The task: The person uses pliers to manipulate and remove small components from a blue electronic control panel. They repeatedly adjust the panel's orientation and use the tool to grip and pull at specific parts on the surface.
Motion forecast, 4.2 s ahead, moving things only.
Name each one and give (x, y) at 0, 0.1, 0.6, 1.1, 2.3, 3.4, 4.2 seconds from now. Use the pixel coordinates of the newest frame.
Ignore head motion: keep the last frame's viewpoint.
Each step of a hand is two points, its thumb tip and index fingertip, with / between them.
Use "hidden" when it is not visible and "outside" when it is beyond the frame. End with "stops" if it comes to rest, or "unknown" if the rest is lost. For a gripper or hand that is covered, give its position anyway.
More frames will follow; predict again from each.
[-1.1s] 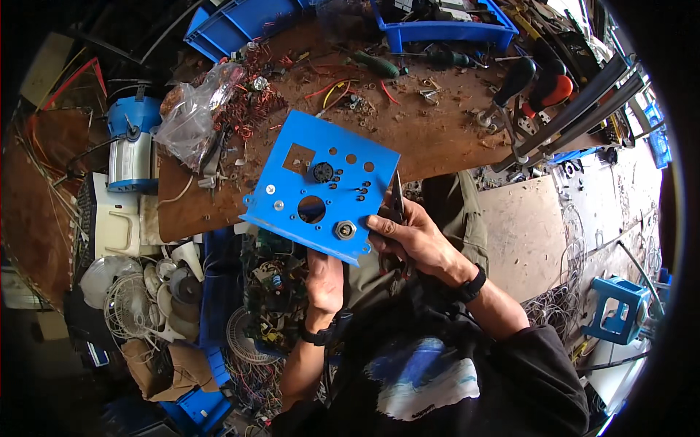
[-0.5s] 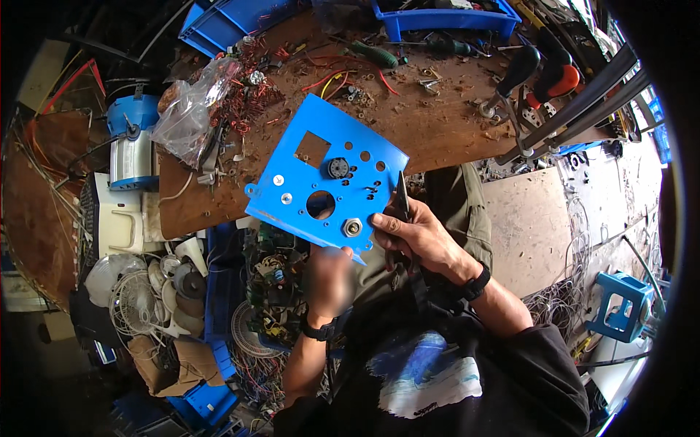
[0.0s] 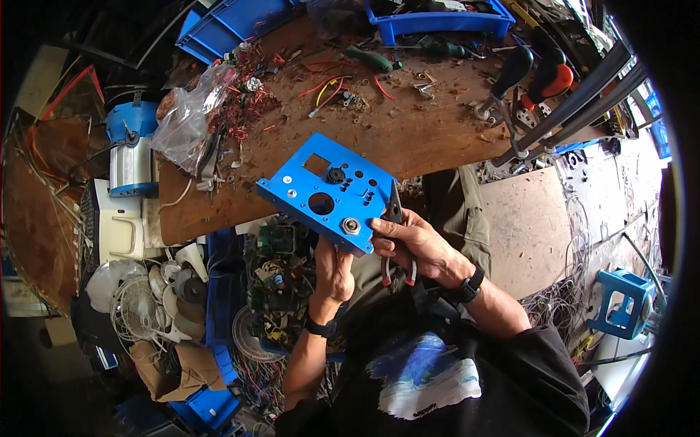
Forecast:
blue metal control panel: (328, 190) (329, 190) (373, 157) (392, 170) (405, 161) (350, 169) (320, 190)
red-handled needle-nose pliers: (395, 221) (394, 222) (442, 205) (456, 213) (453, 214) (395, 212) (415, 232)
left hand: (350, 243)/(352, 226) (347, 241)/(352, 224) (390, 219)/(379, 195) (411, 224)/(394, 213) (409, 176)/(390, 192) (327, 195)/(328, 205) (289, 216)/(305, 213)
right hand: (376, 220)/(374, 224) (374, 217)/(371, 225) (418, 209)/(405, 190) (438, 208)/(418, 204) (446, 187)/(441, 192) (377, 196)/(356, 199) (418, 276)/(407, 257)

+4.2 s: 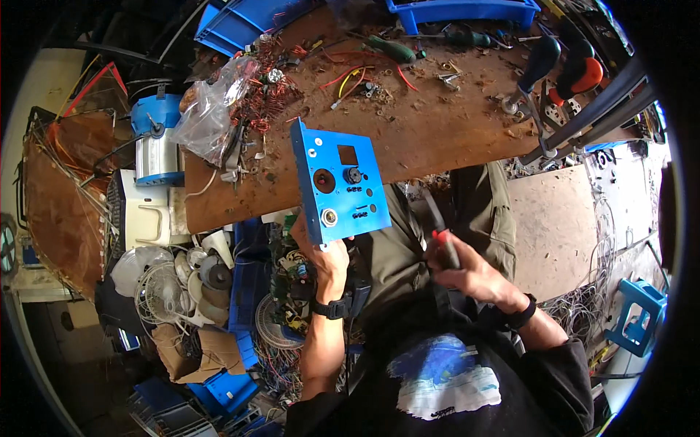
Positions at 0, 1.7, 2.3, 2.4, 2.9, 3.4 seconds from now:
blue metal control panel: (341, 184) (348, 156) (350, 160) (350, 162) (356, 165) (351, 181)
red-handled needle-nose pliers: (437, 229) (373, 224) (378, 214) (380, 215) (387, 212) (453, 136)
left hand: (309, 209)/(326, 207) (326, 171)/(332, 170) (325, 170)/(341, 178) (326, 170)/(342, 181) (329, 175)/(342, 183) (301, 204)/(337, 205)
right hand: (438, 276)/(428, 255) (376, 245)/(393, 226) (396, 247)/(404, 220) (398, 247)/(407, 220) (408, 247)/(414, 218) (462, 157)/(469, 131)

